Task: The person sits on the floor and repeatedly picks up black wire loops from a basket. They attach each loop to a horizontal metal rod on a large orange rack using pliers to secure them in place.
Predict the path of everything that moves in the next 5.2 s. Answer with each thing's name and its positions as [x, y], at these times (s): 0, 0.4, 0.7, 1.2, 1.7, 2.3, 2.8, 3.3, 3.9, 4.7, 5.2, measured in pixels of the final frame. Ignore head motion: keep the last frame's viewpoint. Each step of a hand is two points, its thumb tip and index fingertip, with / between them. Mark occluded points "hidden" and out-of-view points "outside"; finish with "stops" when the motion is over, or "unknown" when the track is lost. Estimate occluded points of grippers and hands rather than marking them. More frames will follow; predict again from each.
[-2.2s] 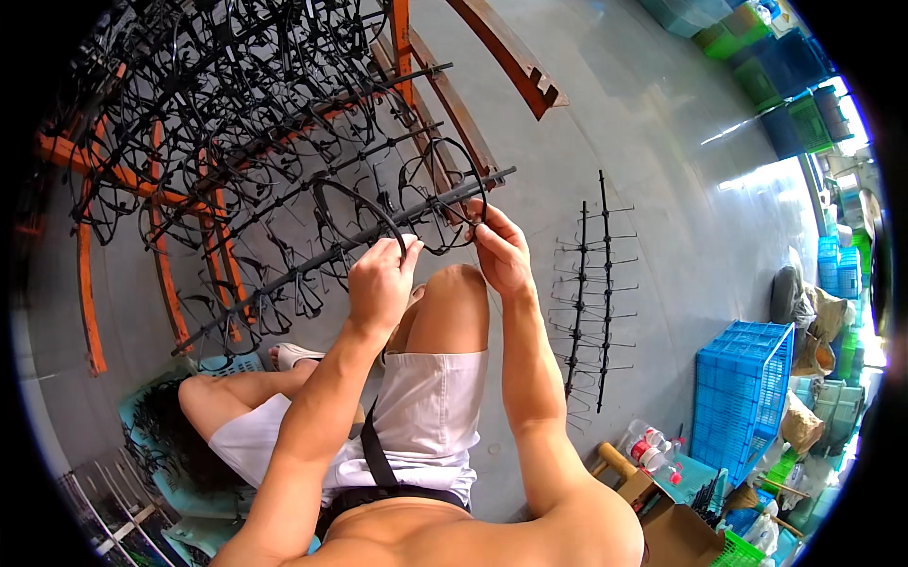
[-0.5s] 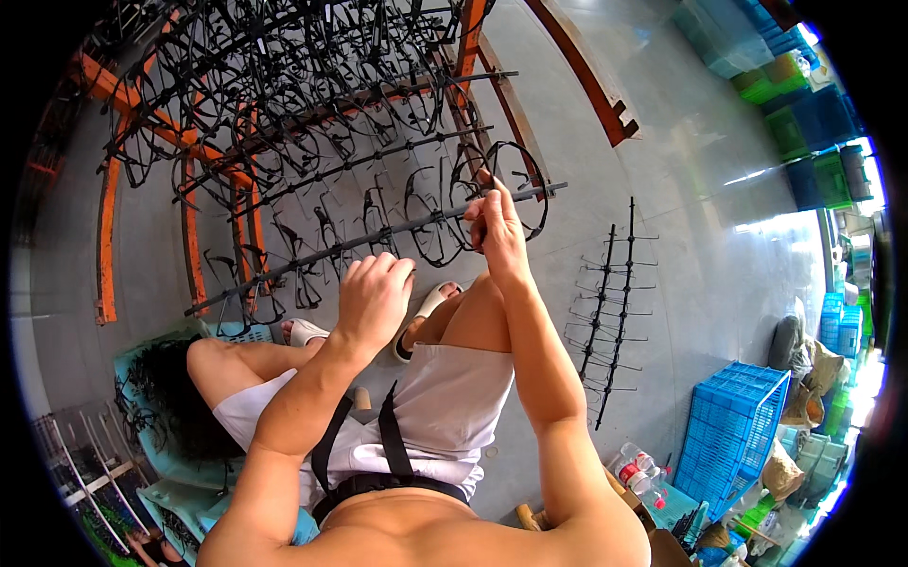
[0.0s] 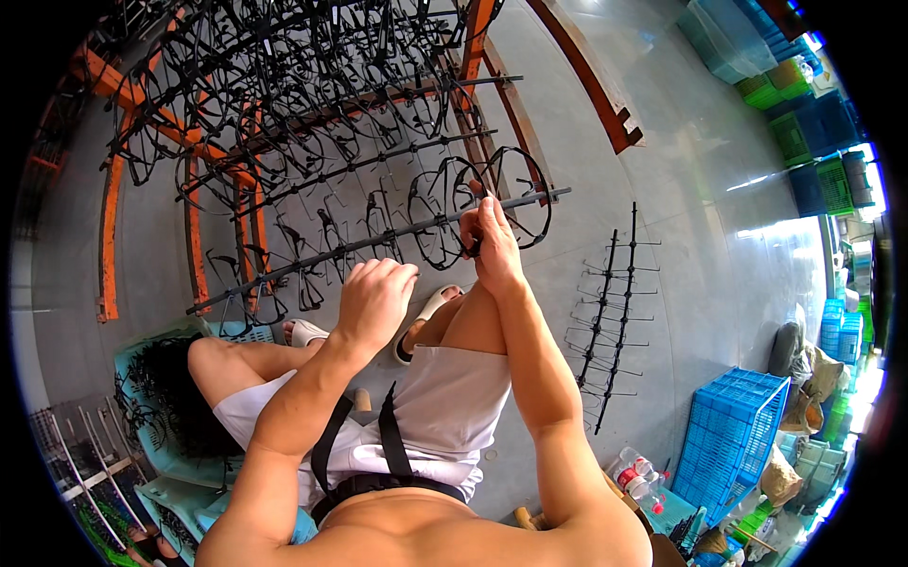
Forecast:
black plastic loop frame: hidden hidden hidden hidden hidden hidden hidden [197, 386] [412, 221] stops
black plastic loop frame: hidden hidden hidden hidden hidden hidden [182, 429] [213, 435] [212, 416] [249, 317] [251, 301]
left hand: [413, 279]/[412, 271] [412, 269]/[409, 261] [409, 258]/[407, 249] [419, 260]/[416, 251] [275, 325]/[262, 312] [246, 385]/[250, 392] [172, 442]/[187, 438] [206, 404]/[208, 410] [195, 407]/[194, 398] [306, 332]/[296, 321] [316, 306]/[306, 304]
right hand: [489, 199]/[469, 186] [485, 221]/[470, 206] [478, 249]/[476, 225] [484, 237]/[480, 219] [496, 246]/[517, 222] [281, 367]/[274, 351] [197, 426]/[215, 435] [214, 362]/[210, 368] [432, 209]/[428, 202] [419, 201]/[410, 199] [416, 267]/[425, 229]

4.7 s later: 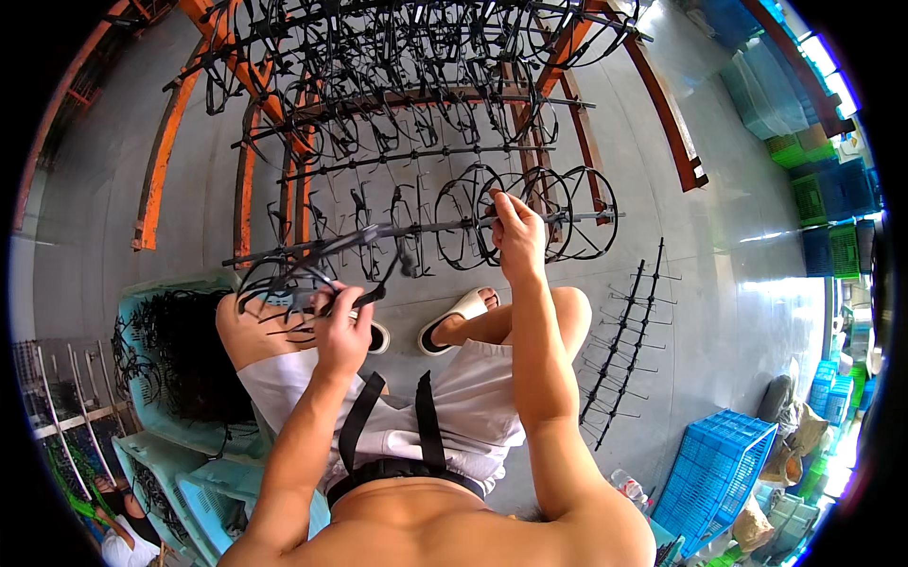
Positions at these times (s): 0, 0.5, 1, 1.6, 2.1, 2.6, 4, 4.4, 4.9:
black plastic loop frame: hidden hidden hidden hidden hidden [409, 301] [437, 219] stops
black plastic loop frame: [305, 278] [309, 263] [306, 260] [313, 259] [307, 261] [317, 309] [309, 251] [311, 255] [307, 266]
left hand: [362, 304]/[358, 290] [377, 280]/[368, 276] [377, 277]/[367, 272] [376, 277]/[368, 274] [374, 277]/[367, 271] [391, 344]/[388, 333] [383, 268]/[377, 259] [387, 268]/[379, 259] [370, 292]/[374, 275]
right hand: [499, 197]/[487, 194] [486, 258]/[496, 225] [495, 262]/[510, 227] [482, 268]/[499, 237] [491, 260]/[508, 231] [449, 279]/[416, 289] [443, 256]/[441, 239] [429, 268]/[435, 252] [447, 273]/[457, 245]

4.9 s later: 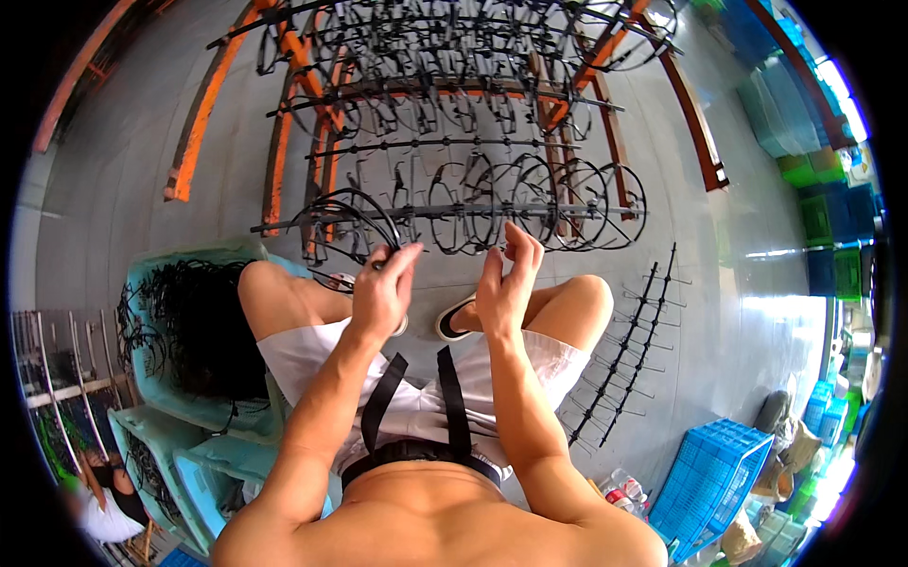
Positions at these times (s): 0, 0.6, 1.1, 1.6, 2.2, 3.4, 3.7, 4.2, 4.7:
black plastic loop frame: hidden [372, 269] [383, 307] [428, 290] [437, 205] stops
black plastic loop frame: hidden hidden hidden hidden hidden hidden hidden [315, 260] [343, 276]
black plastic loop frame: [349, 232] [358, 296] [357, 303] [289, 324] [299, 248] [298, 229] [303, 240] [310, 273] [308, 287]
left hand: [411, 264]/[418, 247] [400, 329]/[366, 275] [405, 357]/[415, 336] [353, 326]/[348, 315] [366, 269]/[362, 255] [368, 256]/[360, 245] [356, 282]/[356, 261] [335, 322]/[281, 286] [347, 326]/[336, 319]
right hand: [489, 251]/[502, 224] [406, 280]/[403, 279] [407, 299]/[408, 288] [504, 321]/[491, 286] [444, 203]/[432, 202] [426, 246]/[432, 223] [412, 259]/[422, 230] [353, 291]/[349, 286] [369, 313]/[366, 307]

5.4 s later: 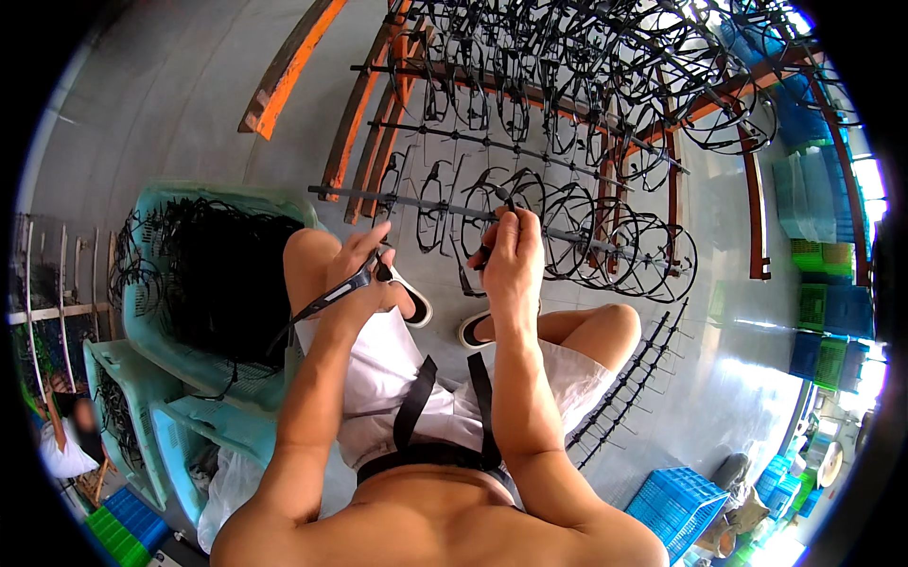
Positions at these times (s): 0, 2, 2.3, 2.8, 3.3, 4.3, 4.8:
black plastic loop frame: [487, 234] [469, 204] stops
black plastic loop frame: [333, 295] [332, 298] [328, 294] [329, 312] [388, 252] [420, 192] [419, 193]
left hand: [386, 256]/[384, 227] [391, 234]/[388, 222] [392, 233]/[389, 221] [390, 278]/[380, 226] [335, 188]/[373, 198] [383, 250]/[384, 244] [385, 239]/[386, 228]
right hand: [505, 212]/[490, 213] [454, 246]/[457, 234] [447, 242]/[445, 239] [392, 296]/[373, 294] [412, 270]/[383, 256] [423, 182]/[412, 192] [414, 225]/[409, 211]

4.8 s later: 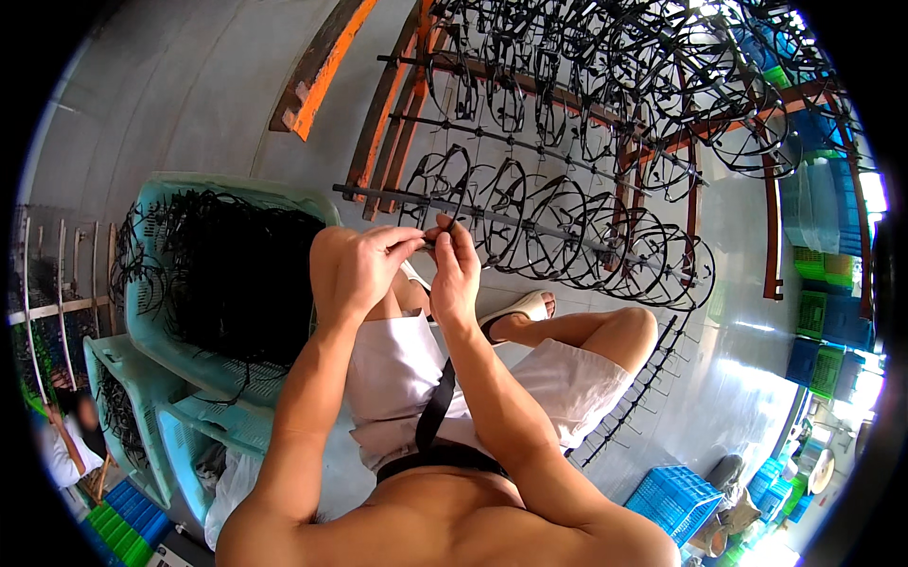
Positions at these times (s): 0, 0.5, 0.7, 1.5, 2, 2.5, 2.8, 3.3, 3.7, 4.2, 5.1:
black plastic loop frame: [453, 198] [453, 204] [455, 205] [426, 198] [426, 198] [422, 196] [422, 196] hidden hidden hidden hidden
black metal rod with hooks: [533, 227] [533, 227] [533, 227] [533, 227] [533, 227] [533, 227] [551, 231] [606, 205] hidden hidden [563, 4]
black metal rod with hooks: hidden hidden hidden hidden hidden hidden hidden hidden [548, 253] [548, 253] [537, 229]
left hand: [417, 246]/[417, 235] [419, 243]/[417, 232] [416, 240]/[414, 235] [436, 147]/[434, 156] [435, 147]/[437, 161] [382, 128]/[380, 126] [358, 216]/[366, 186] [215, 228]/[202, 194] unknown
right hand: [446, 232]/[439, 217] [437, 247]/[440, 223] [436, 246]/[441, 224] [412, 244]/[414, 234] [411, 245]/[413, 236] [522, 394]/[505, 358] [693, 307]/[709, 282] [771, 321]/[770, 322] unknown

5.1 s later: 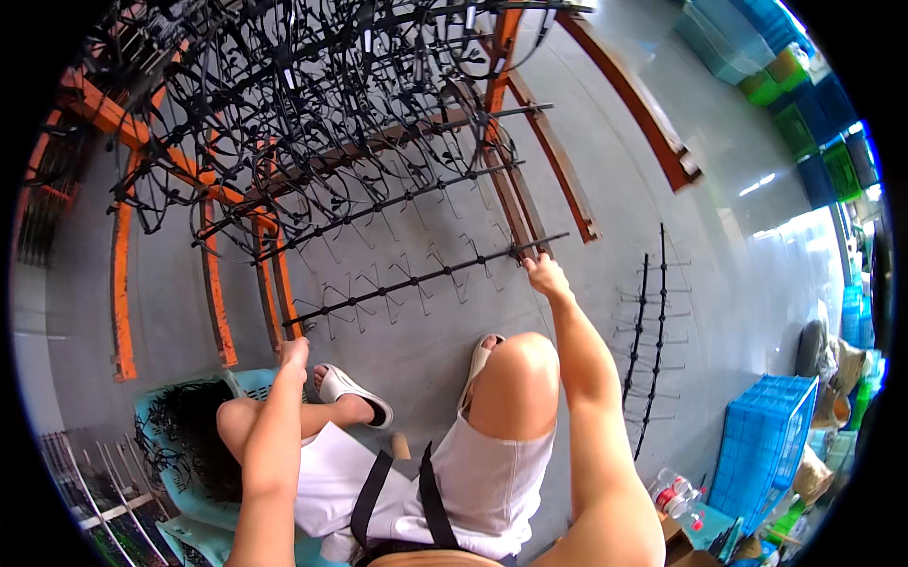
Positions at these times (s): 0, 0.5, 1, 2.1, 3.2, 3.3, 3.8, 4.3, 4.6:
black metal rod with hooks: [421, 278] [433, 288] [452, 276] [372, 290] [304, 332] stops
left hand: [306, 338]/[302, 341] [324, 340]/[330, 341] [330, 348]/[332, 347] [313, 359]/[322, 356] [251, 469]/[233, 454] [255, 472]/[243, 459] [281, 468]/[258, 457] [291, 456]/[272, 448] [286, 455]/[270, 448]
right hand: [528, 259]/[538, 261] [537, 281]/[535, 294] [575, 264]/[566, 278] [570, 250]/[569, 258] [668, 293]/[675, 280] [653, 312]/[664, 293] [345, 447]/[335, 436] [339, 450]/[330, 442] [314, 467]/[306, 458]

